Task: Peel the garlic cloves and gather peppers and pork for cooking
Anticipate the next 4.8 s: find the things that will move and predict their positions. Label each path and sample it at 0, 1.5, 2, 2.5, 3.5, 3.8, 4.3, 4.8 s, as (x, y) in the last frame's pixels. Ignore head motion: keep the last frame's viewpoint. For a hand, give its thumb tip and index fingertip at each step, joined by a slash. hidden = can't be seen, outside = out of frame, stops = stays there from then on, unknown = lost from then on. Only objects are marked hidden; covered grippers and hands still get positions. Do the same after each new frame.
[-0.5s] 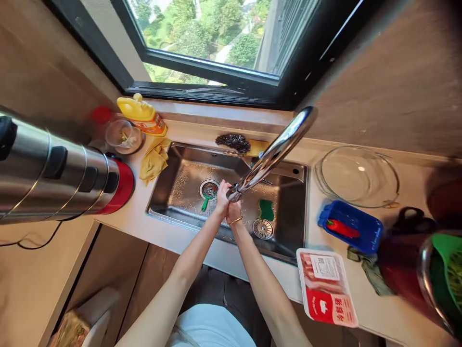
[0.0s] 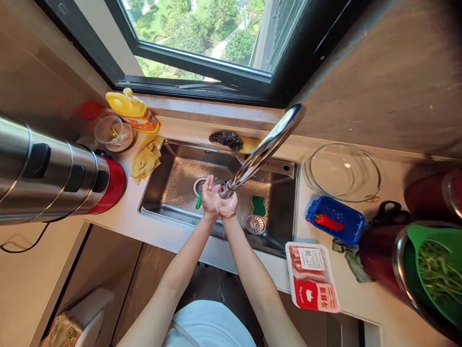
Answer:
peeled garlic cloves: (224, 203) hidden (251, 193) hidden (325, 219) stops
right hand: (228, 187)/(224, 186) (220, 180)/(213, 186) (250, 179)/(244, 183) (246, 190)/(245, 191) unknown

